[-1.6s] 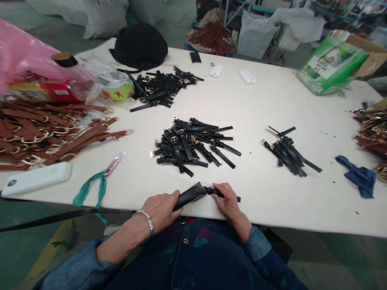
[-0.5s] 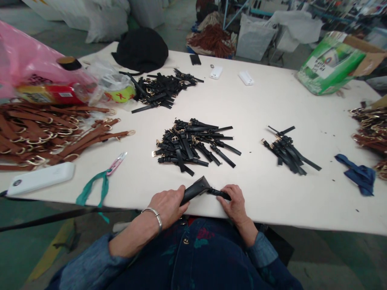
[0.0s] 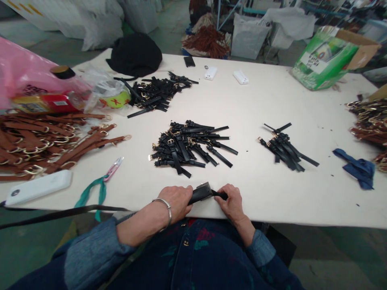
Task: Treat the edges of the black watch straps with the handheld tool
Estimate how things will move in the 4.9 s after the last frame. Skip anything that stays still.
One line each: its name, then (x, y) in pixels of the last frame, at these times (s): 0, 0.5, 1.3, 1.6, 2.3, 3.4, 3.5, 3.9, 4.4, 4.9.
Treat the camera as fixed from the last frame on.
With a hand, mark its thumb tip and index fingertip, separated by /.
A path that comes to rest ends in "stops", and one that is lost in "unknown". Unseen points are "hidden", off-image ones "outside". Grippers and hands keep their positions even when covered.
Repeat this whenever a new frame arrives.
black corded electric trimmer: (197, 194) (198, 193) (198, 183) (191, 196) (183, 190) (192, 204) (193, 203) (196, 201) (196, 196) (198, 195)
left hand: (192, 205)/(189, 196) (194, 201)/(190, 193) (196, 193)/(191, 186) (186, 206)/(182, 199) (177, 201)/(172, 196) (186, 214)/(183, 208) (187, 214)/(185, 207) (192, 212)/(188, 205) (192, 206)/(187, 199) (194, 203)/(189, 196)

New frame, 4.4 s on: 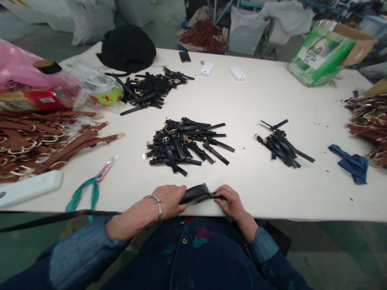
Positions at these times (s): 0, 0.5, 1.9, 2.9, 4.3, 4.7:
black corded electric trimmer: (192, 195) (194, 193) (189, 190) (189, 202) (174, 198) (175, 202)
black watch strap with buckle: (217, 197) (218, 196) (214, 196) (215, 196) (206, 194) (207, 195)
left hand: (188, 205)/(183, 198) (190, 202)/(185, 195) (183, 199)/(179, 194) (182, 211)/(182, 204) (166, 210)/(162, 206) (167, 215)/(163, 210)

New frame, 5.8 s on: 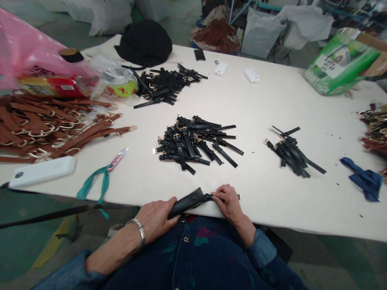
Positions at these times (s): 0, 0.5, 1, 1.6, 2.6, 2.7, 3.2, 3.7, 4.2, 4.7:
black corded electric trimmer: (185, 203) (190, 200) (203, 204) (204, 204) (174, 203) (173, 203) (165, 202) (161, 204) stops
black watch strap with buckle: (215, 197) (217, 196) (219, 197) (221, 197) (211, 197) (211, 197) (205, 199) stops
left hand: (178, 215)/(175, 209) (183, 212)/(178, 207) (192, 216)/(191, 207) (195, 218)/(194, 207) (171, 213)/(167, 208) (171, 213)/(167, 207) (169, 211)/(167, 204) (168, 212)/(167, 205) (169, 212)/(167, 205) (167, 210)/(165, 204)
right hand: (213, 198)/(211, 195) (215, 192)/(215, 195) (222, 199)/(218, 194) (224, 197)/(219, 190) (214, 202)/(213, 195) (214, 203)/(213, 195) (204, 204)/(205, 197) (204, 205)/(204, 195) (202, 203)/(202, 199) (203, 207)/(204, 199)

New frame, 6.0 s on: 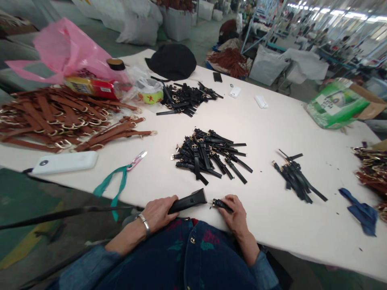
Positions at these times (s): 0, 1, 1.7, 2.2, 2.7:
black corded electric trimmer: (186, 202) (174, 191) stops
black watch strap with buckle: (223, 205) (211, 206) (215, 208) (214, 207) (212, 206)
pink thread snips with teal ribbon: (134, 163) (133, 163) (178, 178) (204, 203) (203, 202)
left hand: (178, 212)/(177, 205) (148, 169)/(143, 161) (172, 183)/(174, 177) (206, 206)/(203, 204) (206, 206)/(203, 206)
right hand: (221, 208)/(221, 201) (211, 204)/(212, 208) (216, 200)/(216, 206) stops

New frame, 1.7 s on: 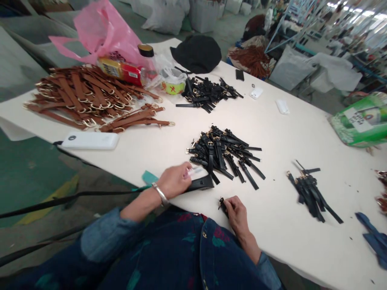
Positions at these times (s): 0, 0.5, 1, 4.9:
black corded electric trimmer: (195, 184) (195, 184) (195, 184) (186, 193)
pink thread snips with teal ribbon: (192, 172) (214, 201) (214, 201) (153, 147)
left hand: (187, 176)/(189, 171) (217, 205)/(214, 203) (216, 205)/(213, 204) (180, 207)/(179, 198)

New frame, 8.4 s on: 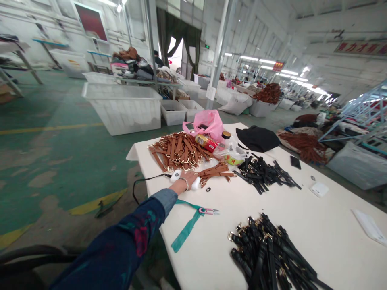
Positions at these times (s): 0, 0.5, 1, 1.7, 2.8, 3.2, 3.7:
black corded electric trimmer: hidden outside outside (227, 283) outside outside (224, 284)
pile of black watch straps: (269, 258) (269, 258) (269, 258) (279, 261) (292, 258) stops
left hand: (192, 184)/(198, 176) outside outside outside/(216, 289) outside outside outside/(215, 281)

